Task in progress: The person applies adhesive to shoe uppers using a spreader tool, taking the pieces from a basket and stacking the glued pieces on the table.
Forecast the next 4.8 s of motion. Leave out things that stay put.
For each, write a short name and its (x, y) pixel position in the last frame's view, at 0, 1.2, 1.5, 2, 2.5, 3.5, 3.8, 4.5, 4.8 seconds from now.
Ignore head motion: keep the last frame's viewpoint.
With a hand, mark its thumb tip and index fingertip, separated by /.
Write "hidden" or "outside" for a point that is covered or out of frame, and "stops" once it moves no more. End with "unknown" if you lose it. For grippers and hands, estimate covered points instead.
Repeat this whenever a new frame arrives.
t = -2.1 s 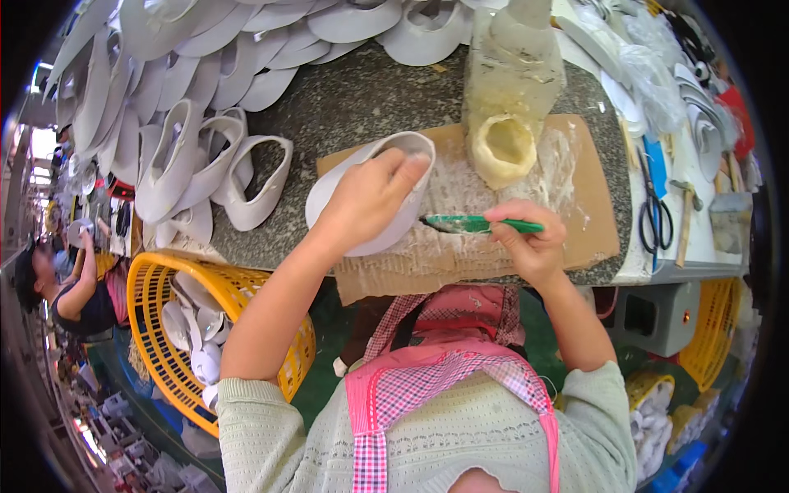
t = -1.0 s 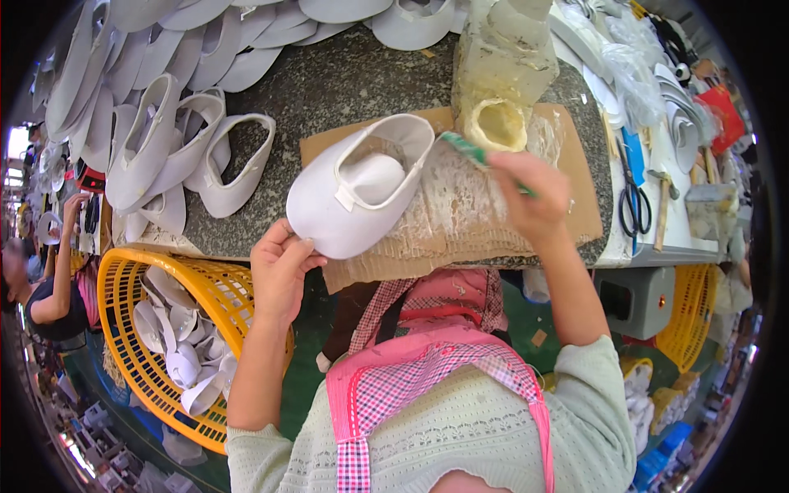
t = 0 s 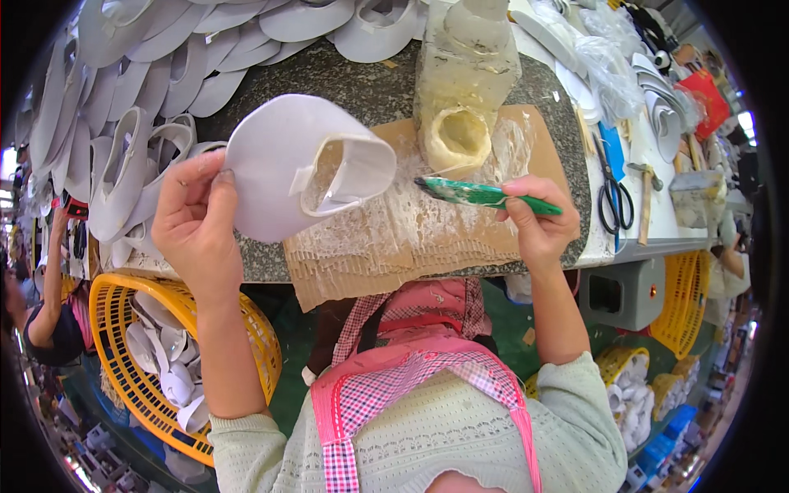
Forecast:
green glue brush: (487, 196) (526, 182) (401, 175) (411, 214) (411, 222) (336, 253) (345, 274) (334, 218) (356, 202)
white shoe upper: (306, 166) (334, 197) (366, 198) (333, 221) stops
left hand: (224, 174)/(220, 156) (364, 259)/(371, 256) (387, 299)/(381, 290) (346, 283)/(347, 257) (335, 280)/(318, 223) (358, 305)/(360, 297) (359, 308)/(360, 302) (337, 293)/(328, 288) (337, 293)/(330, 278)
right hand: (506, 199)/(507, 188) (546, 163)/(541, 156) (409, 166)/(406, 156) (416, 199)/(409, 196) (435, 207)/(429, 192) (359, 251)/(343, 253) (372, 268)/(360, 274) (348, 216)/(335, 208) (367, 195)/(356, 188)

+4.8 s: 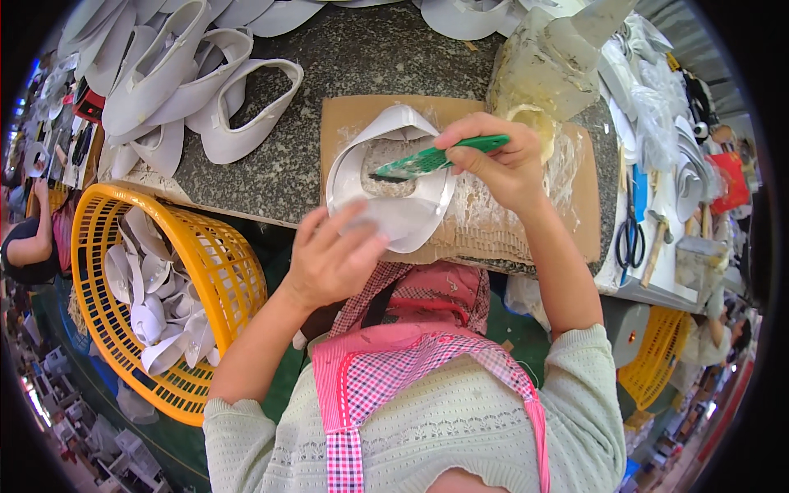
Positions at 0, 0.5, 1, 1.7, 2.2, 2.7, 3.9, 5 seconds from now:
green glue brush: (438, 158) (420, 200) (416, 202) (417, 250) (407, 229) (416, 212) (456, 244) (454, 245)
white shoe upper: (390, 179) (389, 185) (394, 184) (389, 192) (388, 191) (397, 192) outside hidden
left hand: (370, 251)/(376, 231) (373, 263)/(380, 267) (374, 262)/(384, 266) (384, 271)/(393, 268) (388, 264)/(394, 258) (389, 265)/(397, 255) outside unknown
right hand: (451, 154)/(443, 143) (441, 211)/(433, 206) (421, 209)/(417, 203) (450, 249)/(442, 246) (436, 238)/(429, 236) (436, 217)/(432, 212) (484, 225)/(478, 219) (478, 231)/(471, 224)

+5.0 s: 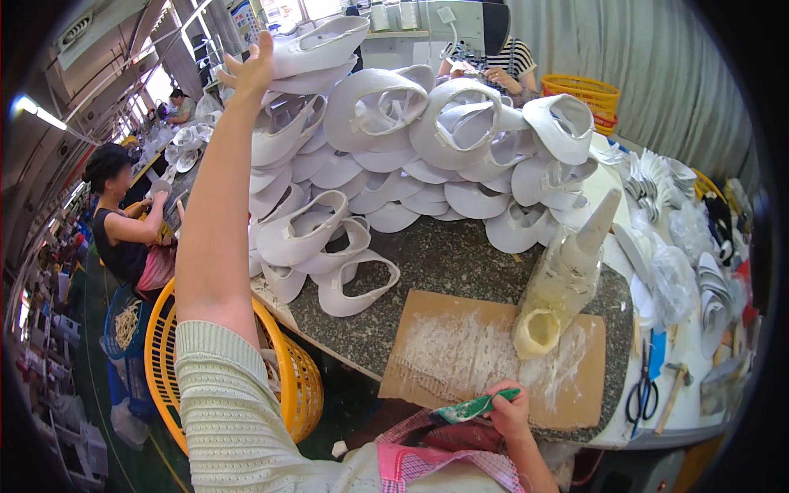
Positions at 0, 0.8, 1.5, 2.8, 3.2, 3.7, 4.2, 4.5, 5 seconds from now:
green glue brush: (476, 405) (494, 398) (534, 394) (521, 387) (528, 400) (527, 386) (554, 393) (553, 392) (561, 399)
white shoe upper: hidden hidden hidden hidden hidden (256, 381) (349, 313) (417, 279) (461, 313)
left hand: (261, 33)/(253, 45) (331, 282)/(370, 277) (248, 350)/(218, 333) (250, 381)/(229, 356) (262, 340)/(243, 319) (224, 390)/(234, 376) (333, 376)/(314, 354) (380, 321)/(372, 314) (425, 347)/(429, 332)
right hand: (495, 396)/(492, 392) (521, 386)/(517, 377) (550, 380)/(542, 373) (536, 374)/(533, 365) (546, 383)/(540, 375) (541, 373)/(538, 365) (570, 376)/(562, 367) (582, 382)/(575, 373) (589, 389)/(585, 382)

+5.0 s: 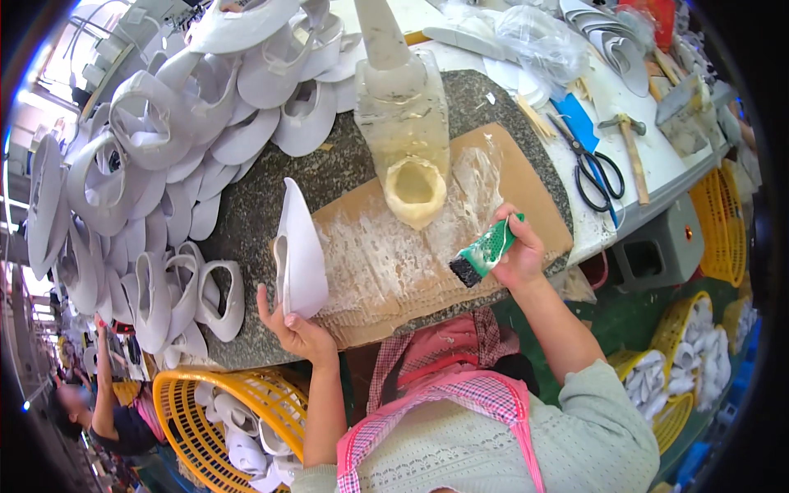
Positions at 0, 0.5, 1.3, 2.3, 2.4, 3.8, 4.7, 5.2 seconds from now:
green glue brush: (488, 249) (456, 233) (462, 191) (365, 295) (365, 277) (310, 260) (423, 238) (466, 212)
white shoe upper: (300, 253) (292, 287) (321, 289) (314, 288) (313, 285) (282, 282) (280, 262) (284, 265)
left hand: (289, 317)/(291, 294) (258, 333)/(252, 316) (338, 341)/(323, 313) (330, 319)/(312, 317) (329, 321)/(310, 317) (216, 306)/(287, 262) (287, 254)/(303, 254) (302, 321)/(304, 306)
right hand: (513, 216)/(502, 212) (489, 213)/(476, 195) (481, 180)/(475, 173) (383, 260)/(372, 260) (387, 251)/(376, 248) (321, 250)/(310, 246) (450, 223)/(444, 214) (496, 198)/(487, 187)

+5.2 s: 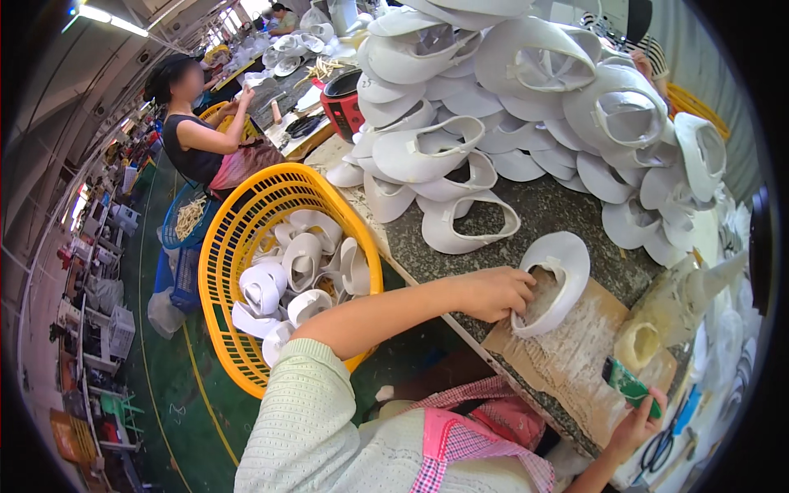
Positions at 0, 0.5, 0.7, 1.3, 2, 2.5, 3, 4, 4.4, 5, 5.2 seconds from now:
green glue brush: (631, 387) (633, 395) (639, 403) (657, 366) (646, 392) (607, 360) (619, 336) (583, 390) (564, 392) (564, 367) (648, 383)
white shoe upper: (552, 281) (524, 318) (517, 312) (527, 305) (566, 334) (558, 329) (555, 332) (545, 321) (547, 333) (548, 335) (575, 341)
left hand: (509, 318)/(524, 314) (554, 343)/(578, 305) (548, 344)/(572, 302) (531, 322)/(547, 287) (548, 293)/(571, 291) (522, 280)/(562, 289) (506, 281)/(554, 297) (577, 350)/(568, 328) (482, 315)/(476, 310) (490, 346)/(498, 343) (514, 350)/(527, 341)
right hand: (649, 400)/(651, 390) (650, 412)/(656, 401) (655, 418)/(661, 406) (663, 379)/(671, 370) (656, 398)/(661, 390) (600, 369)/(604, 364) (616, 349)/(624, 343) (582, 396)/(586, 391) (566, 399)/(573, 391) (571, 390)/(572, 381) (645, 382)/(651, 377)

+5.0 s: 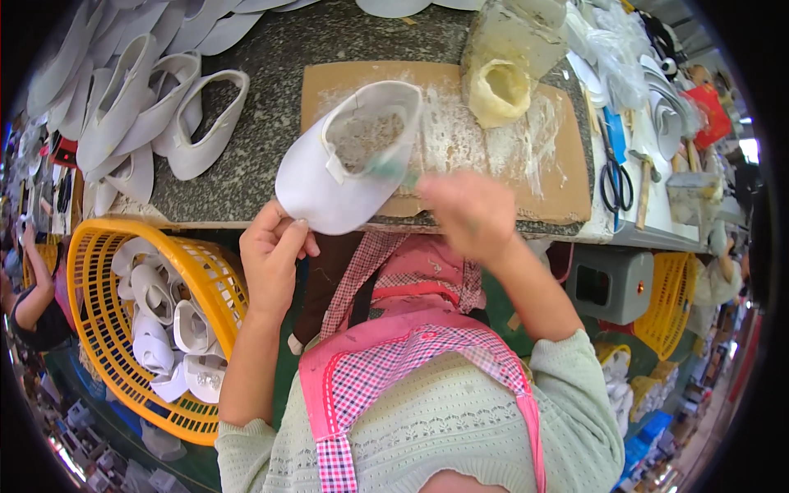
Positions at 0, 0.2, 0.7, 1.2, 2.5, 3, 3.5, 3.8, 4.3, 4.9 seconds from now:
green glue brush: (407, 176) (545, 123) (561, 131) (468, 129) (426, 124) (392, 136) (347, 162) (361, 159) (390, 127) (455, 201)
white shoe upper: (348, 158) (376, 135) (389, 87) (406, 104) (392, 102) (354, 125) (353, 129) (353, 134) (354, 121) outside
left hand: (302, 225)/(310, 213) (317, 210)/(324, 186) (314, 101)/(329, 86) (355, 101)/(368, 95) (391, 210)/(390, 190) (343, 218)/(353, 189) (346, 225)/(352, 207) (342, 225)/(340, 220) (341, 210)/(344, 205) unknown
right hand: (444, 194)/(432, 183) (539, 123)/(544, 113) (579, 131)/(580, 122) (480, 146)/(472, 134) (426, 96)/(426, 91) (405, 124)/(402, 116) (387, 164)/(373, 161) (397, 165)/(387, 165) (413, 146)/(406, 138) (466, 186)/(459, 179)

